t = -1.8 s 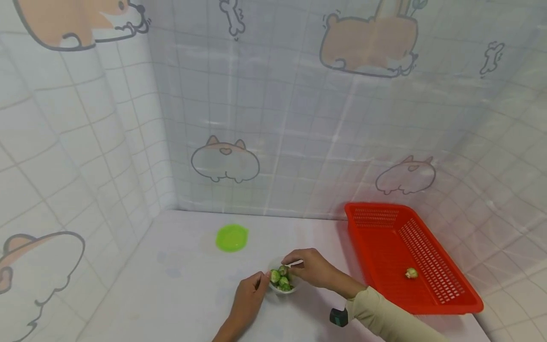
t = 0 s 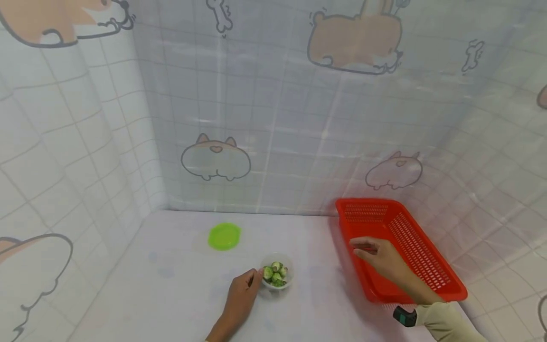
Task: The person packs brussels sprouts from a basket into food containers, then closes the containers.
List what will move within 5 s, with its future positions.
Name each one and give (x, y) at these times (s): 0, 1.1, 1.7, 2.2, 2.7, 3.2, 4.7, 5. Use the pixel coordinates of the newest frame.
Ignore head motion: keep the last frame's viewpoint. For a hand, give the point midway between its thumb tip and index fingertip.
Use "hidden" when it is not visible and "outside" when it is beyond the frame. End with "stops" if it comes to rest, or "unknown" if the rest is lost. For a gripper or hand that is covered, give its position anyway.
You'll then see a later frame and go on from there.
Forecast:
brussels sprout: (400, 265) (400, 265) (399, 263) (400, 266) (397, 262) (394, 262) (362, 253) (351, 255)
right hand: (346, 250) (392, 253) (392, 266) (393, 267) (391, 264) (388, 263) (357, 253) (345, 256)

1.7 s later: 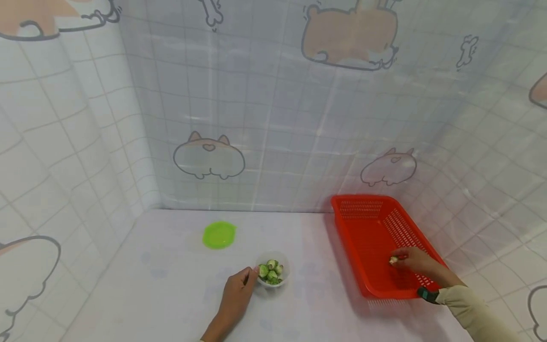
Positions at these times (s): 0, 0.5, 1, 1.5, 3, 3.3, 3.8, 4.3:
brussels sprout: (394, 260) (394, 262) (392, 259) (389, 259) (357, 251) (347, 253) (325, 257) (295, 262)
right hand: (387, 263) (388, 263) (386, 261) (383, 260) (352, 250) (341, 253) (320, 257) (289, 263)

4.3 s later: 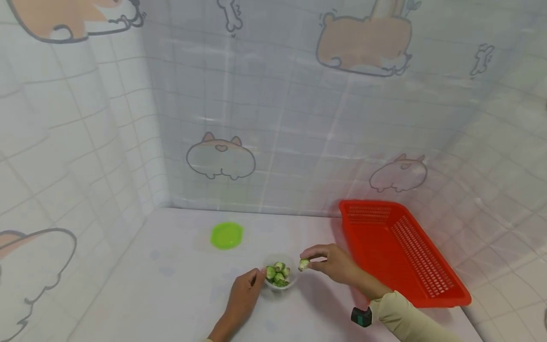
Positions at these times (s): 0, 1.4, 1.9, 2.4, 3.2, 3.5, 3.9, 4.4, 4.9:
brussels sprout: (303, 264) (288, 271) (288, 271) (288, 271) hidden hidden hidden hidden hidden
round green plastic lid: (227, 236) (227, 236) (227, 236) (227, 236) (227, 236) (227, 236) (227, 236) (231, 233) (238, 232)
left hand: (254, 281) (256, 280) (256, 279) (254, 278) (220, 233) (206, 226) (206, 226) (207, 229) (214, 226)
right hand: (297, 265) (282, 271) (282, 270) (280, 264) (242, 234) (238, 228) (237, 230) (234, 232) (242, 224)

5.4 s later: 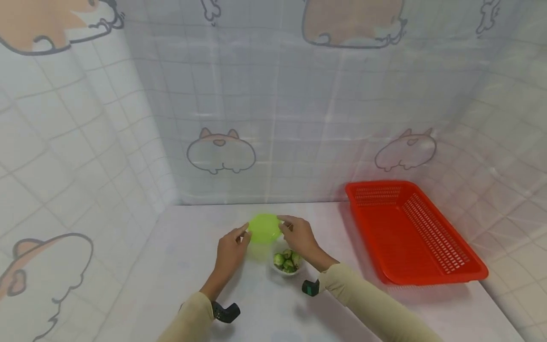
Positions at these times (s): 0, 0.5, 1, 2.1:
round green plastic lid: (264, 228) (288, 251) stops
left hand: (241, 229) (265, 251) (267, 255) (264, 261)
right hand: (270, 222) (295, 244) (298, 244) (295, 254)

